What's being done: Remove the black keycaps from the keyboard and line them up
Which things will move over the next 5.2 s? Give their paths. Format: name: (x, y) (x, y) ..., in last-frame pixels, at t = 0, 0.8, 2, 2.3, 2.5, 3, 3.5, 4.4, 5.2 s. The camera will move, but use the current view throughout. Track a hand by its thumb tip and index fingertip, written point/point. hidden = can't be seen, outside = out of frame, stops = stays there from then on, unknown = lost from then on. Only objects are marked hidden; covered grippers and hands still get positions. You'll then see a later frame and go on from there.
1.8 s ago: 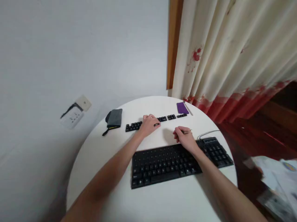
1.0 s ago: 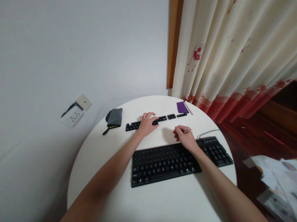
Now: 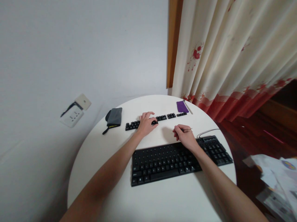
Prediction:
wire keycap puller: (182, 131) (182, 132) (188, 148) (192, 147) (193, 148) (191, 148) (182, 131) (184, 132) (185, 132)
black keycap: hidden hidden (184, 153) (183, 153) (184, 153) (182, 152) (172, 132) (168, 128) (159, 123)
left hand: (157, 124)/(157, 123) (157, 124)/(158, 118) (156, 121)/(157, 116) (155, 120)/(157, 116) (153, 118)/(155, 115) (174, 136)/(177, 135) (172, 131)/(174, 130) (171, 130)/(173, 128) (162, 124)/(162, 125)
right hand: (175, 126)/(173, 133) (175, 126)/(174, 133) (181, 144)/(185, 152) (184, 142)/(185, 151) (184, 142)/(186, 151) (186, 139)/(188, 148) (175, 124)/(176, 132) (179, 125)/(178, 132) (181, 124)/(180, 131)

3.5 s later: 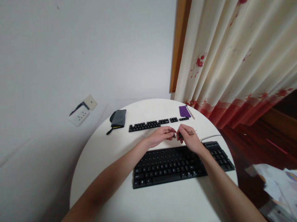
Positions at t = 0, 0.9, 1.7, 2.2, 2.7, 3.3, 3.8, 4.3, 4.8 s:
wire keycap puller: (185, 134) (186, 136) (187, 136) (187, 136) (187, 136) (190, 139) (192, 146) (192, 147) (193, 144)
black keycap: (174, 136) (171, 131) (162, 126) (161, 125) stops
left hand: (175, 135)/(176, 133) (174, 133)/(175, 132) (165, 128)/(164, 128) (163, 127)/(164, 120) (162, 126)/(163, 119) (164, 125)/(165, 120) (166, 125)/(169, 124) stops
right hand: (179, 127)/(179, 136) (182, 129)/(181, 136) (183, 128)/(182, 135) (183, 128)/(182, 135) (183, 129)/(182, 136) (187, 133)/(187, 140) (188, 145)/(189, 151) stops

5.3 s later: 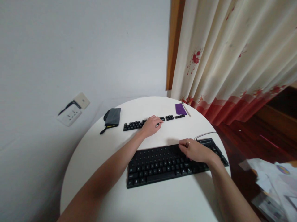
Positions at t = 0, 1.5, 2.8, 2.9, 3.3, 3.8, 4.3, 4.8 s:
wire keycap puller: (186, 147) (186, 134) (187, 133) (187, 133) (186, 134) (186, 134) (186, 134) (189, 132)
black keycap: (182, 153) (169, 131) (159, 123) stops
left hand: (161, 123)/(164, 124) (171, 134)/(173, 132) (161, 124)/(161, 118) (161, 124)/(161, 118) (158, 125)/(159, 115) (160, 125)/(159, 114) (161, 124)/(159, 114) (165, 126)/(165, 123)
right hand: (179, 147)/(185, 152) (181, 127)/(180, 134) (182, 126)/(180, 133) (182, 126)/(180, 133) (181, 127)/(179, 133) (181, 127)/(179, 133) (181, 127)/(180, 133) (184, 125)/(183, 132)

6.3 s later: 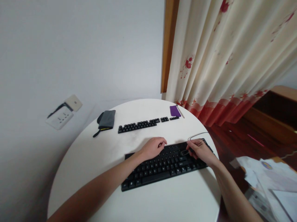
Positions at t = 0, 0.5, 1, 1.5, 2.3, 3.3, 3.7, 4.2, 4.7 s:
wire keycap puller: (191, 149) (188, 148) (192, 150) (174, 140) (172, 148) (173, 145) (173, 144) (174, 143) (172, 143)
black keycap: (182, 154) (182, 154) (183, 154) (165, 142) (165, 147) (166, 143) (164, 142) stops
left hand: (164, 144)/(168, 146) (164, 145)/(167, 147) (164, 145)/(168, 147) (166, 143)/(170, 139) (167, 149)/(165, 149) (166, 146)/(168, 140) stops
right hand: (186, 141)/(187, 150) (181, 144)/(184, 153) (187, 141)/(188, 151) (170, 133)/(169, 141) (166, 141)/(166, 151) (171, 137)/(171, 147) (172, 136)/(168, 142) (176, 136)/(170, 138) (173, 136)/(169, 139)

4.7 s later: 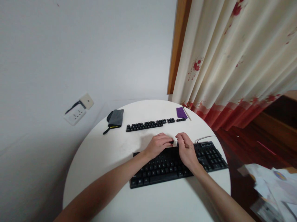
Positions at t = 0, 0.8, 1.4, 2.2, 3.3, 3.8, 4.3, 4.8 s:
wire keycap puller: (180, 144) (175, 138) (171, 126) (171, 125) (174, 126) (171, 125) (169, 124) (171, 120)
black keycap: (172, 142) (169, 136) (168, 128) (168, 126) (168, 128) (167, 126) (165, 125) (165, 124)
left hand: (173, 145)/(174, 143) (171, 139)/(169, 136) (158, 128)/(162, 128) (159, 128)/(162, 130) stops
right hand: (180, 137)/(177, 140) (173, 140)/(169, 136) (170, 130)/(170, 130) (170, 128)/(170, 128) (170, 127)/(172, 129) (168, 128)/(171, 129) (167, 127)/(169, 127) (169, 121)/(169, 122)

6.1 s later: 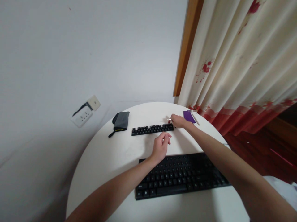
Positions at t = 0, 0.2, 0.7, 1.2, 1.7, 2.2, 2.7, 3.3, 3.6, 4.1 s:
wire keycap puller: (171, 120) (171, 120) (180, 118) (187, 123) (242, 153) (209, 164) (203, 161) (206, 163) (200, 154) (193, 153)
black keycap: hidden hidden hidden hidden hidden (197, 165) (197, 165) (197, 167) (190, 154) (186, 154)
left hand: (168, 135)/(171, 139) (168, 135)/(171, 138) (170, 136)/(173, 140) (178, 147)/(179, 151) (189, 195)/(190, 156) (174, 196)/(181, 156) (184, 159)/(189, 157) (183, 155)/(187, 156) (187, 154)/(190, 150) (187, 155)/(187, 152)
right hand: (173, 122)/(170, 123) (174, 123)/(170, 123) (178, 120)/(178, 121) (183, 120)/(181, 127) (254, 146)/(233, 148) (208, 154)/(204, 163) (200, 154)/(198, 163) (203, 153)/(201, 163) (198, 144)/(195, 154) (190, 145)/(189, 156)

